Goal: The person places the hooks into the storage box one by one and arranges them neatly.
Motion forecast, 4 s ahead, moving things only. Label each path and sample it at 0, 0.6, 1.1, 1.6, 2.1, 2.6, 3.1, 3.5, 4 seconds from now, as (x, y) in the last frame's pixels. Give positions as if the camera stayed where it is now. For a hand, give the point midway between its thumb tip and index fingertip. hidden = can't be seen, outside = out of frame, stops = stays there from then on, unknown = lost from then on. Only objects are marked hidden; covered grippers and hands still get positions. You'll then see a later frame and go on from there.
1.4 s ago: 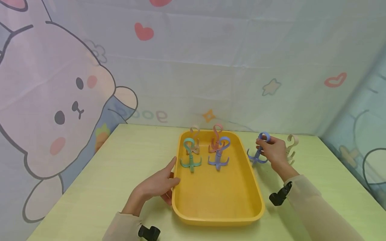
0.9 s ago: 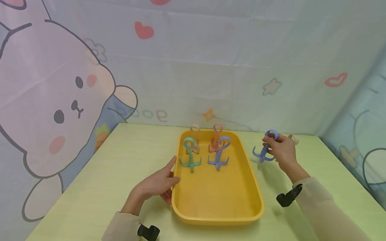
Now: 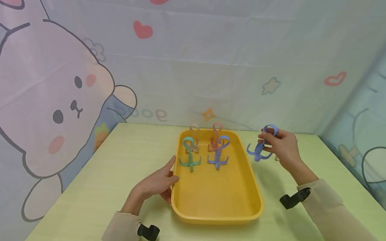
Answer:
blue plastic four-prong hook: (261, 145) (252, 148) (238, 155) (221, 162) (209, 168) (200, 168) (195, 171) (192, 172) (191, 177)
right hand: (256, 132) (247, 134) (233, 142) (217, 152) (203, 155) (194, 156) (188, 158) (185, 160) (184, 165)

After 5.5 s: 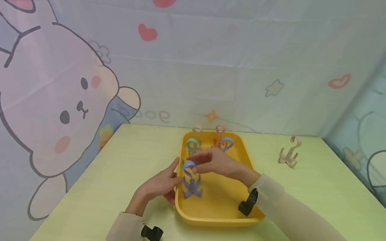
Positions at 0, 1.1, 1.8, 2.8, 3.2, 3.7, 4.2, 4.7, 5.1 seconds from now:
right hand: (189, 162) (216, 149) (236, 146) (250, 147) (255, 147) (260, 148) (266, 147) (269, 147) (271, 147)

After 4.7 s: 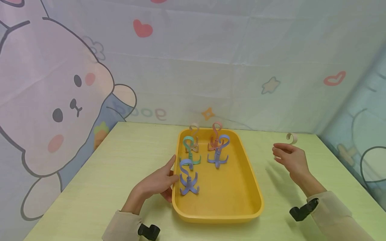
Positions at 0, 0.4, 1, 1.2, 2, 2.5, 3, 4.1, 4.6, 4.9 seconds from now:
beige plastic four-prong hook: (291, 141) (291, 141) (291, 141) (291, 141) (291, 141) (291, 141) (284, 149) (284, 150) (282, 150) (278, 148)
right hand: (266, 145) (267, 144) (273, 145) (274, 145) (285, 146) (286, 144) (284, 140) (280, 137) (278, 137) (276, 136)

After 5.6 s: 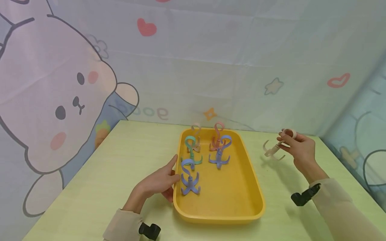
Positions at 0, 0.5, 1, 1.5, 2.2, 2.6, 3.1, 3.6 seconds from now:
beige plastic four-prong hook: (277, 147) (272, 147) (266, 147) (260, 150) (253, 153) (245, 160) (237, 169) (231, 173)
right hand: (274, 132) (271, 132) (264, 134) (257, 136) (250, 140) (245, 149) (232, 155) (226, 159)

